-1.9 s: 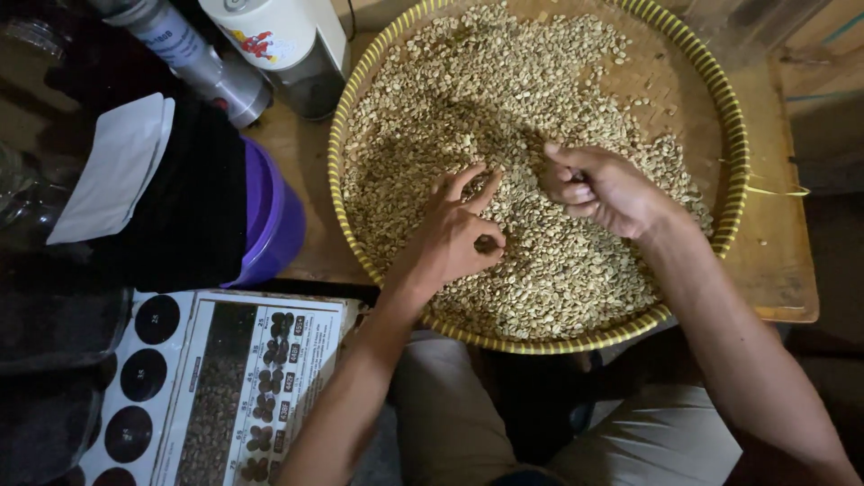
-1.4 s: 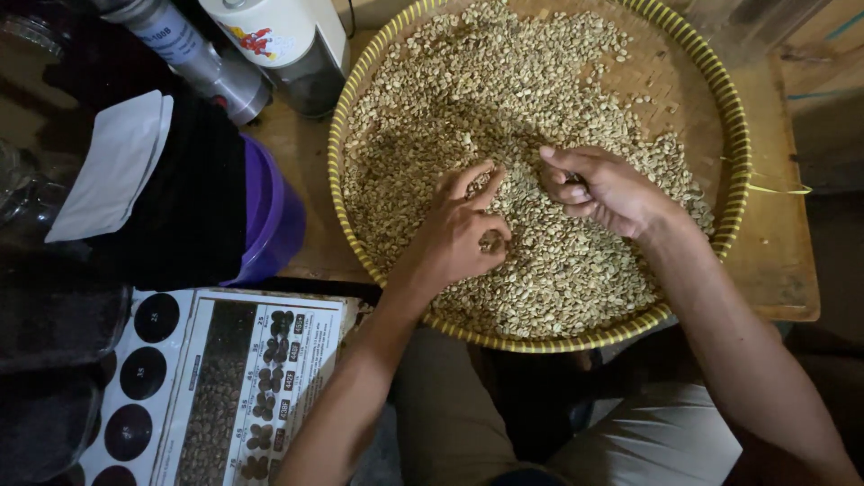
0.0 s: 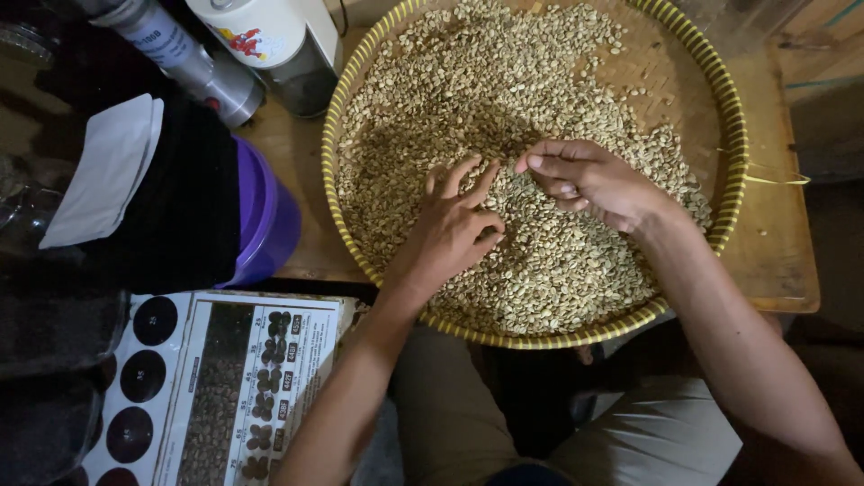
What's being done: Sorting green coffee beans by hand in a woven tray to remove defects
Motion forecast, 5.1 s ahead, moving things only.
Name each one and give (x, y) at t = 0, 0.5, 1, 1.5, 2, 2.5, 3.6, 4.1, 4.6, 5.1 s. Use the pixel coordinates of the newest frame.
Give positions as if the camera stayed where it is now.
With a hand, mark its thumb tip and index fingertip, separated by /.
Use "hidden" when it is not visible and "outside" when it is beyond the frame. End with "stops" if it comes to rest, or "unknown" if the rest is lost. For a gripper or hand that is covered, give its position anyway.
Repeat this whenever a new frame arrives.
left hand: (494, 234)/(496, 230) (497, 219)/(494, 221) (496, 234)/(491, 236) (482, 217)/(484, 211) (504, 225)/(508, 215) (506, 218)/(518, 205) (524, 197)/(519, 198) (498, 166)/(494, 162) (525, 199)/(528, 196) (525, 204)/(531, 200)
right hand: (540, 166)/(520, 173) (534, 173)/(516, 178) (521, 154)/(507, 162) (515, 123)/(497, 133) (523, 127)/(508, 134) (522, 132)/(513, 150) (525, 139)/(513, 152) (505, 162)/(504, 185) (556, 110)/(554, 135) (552, 99)/(571, 134)

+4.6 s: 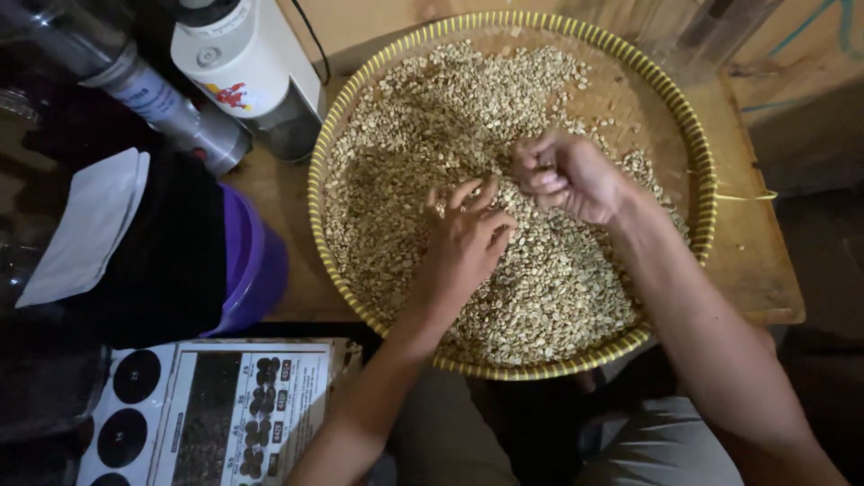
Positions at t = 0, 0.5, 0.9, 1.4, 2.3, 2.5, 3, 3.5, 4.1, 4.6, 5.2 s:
left hand: (509, 231)/(512, 228) (509, 236)/(515, 232) (506, 220)/(506, 219) (486, 201)/(482, 193) (481, 205)/(483, 194) (491, 217)/(489, 206) (492, 248)/(495, 223) (482, 260)/(464, 210) (468, 223)/(451, 195) (454, 215)/(456, 206) (463, 214)/(467, 210)
right hand: (531, 146)/(532, 169) (526, 136)/(547, 168) (515, 154)/(513, 180) (497, 191)/(495, 206) (524, 152)/(511, 172) (526, 152)/(508, 167) (523, 156)/(510, 164) (518, 162)/(496, 164) (497, 187)/(487, 201) (490, 191)/(487, 196) (487, 194)/(479, 190)

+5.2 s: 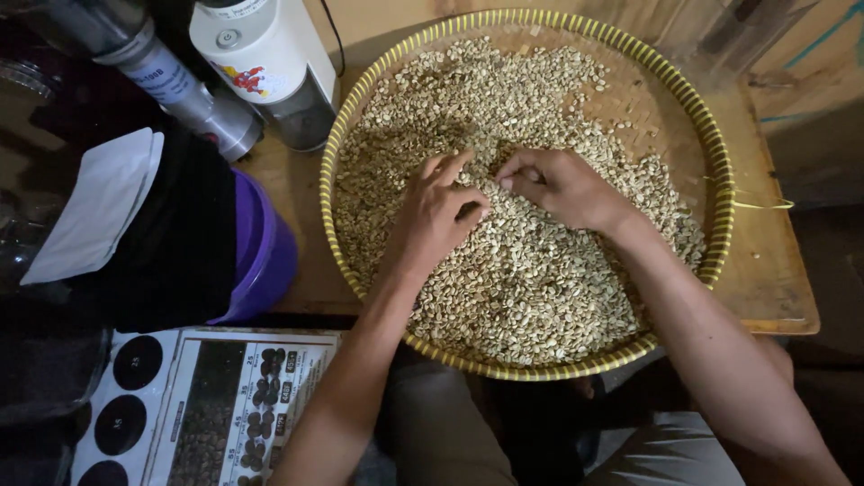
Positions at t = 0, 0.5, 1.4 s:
left hand: (479, 208)/(483, 204) (485, 199)/(483, 197) (496, 201)/(486, 183)
right hand: (506, 188)/(496, 184) (502, 205)/(493, 205) (672, 72)/(652, 41)

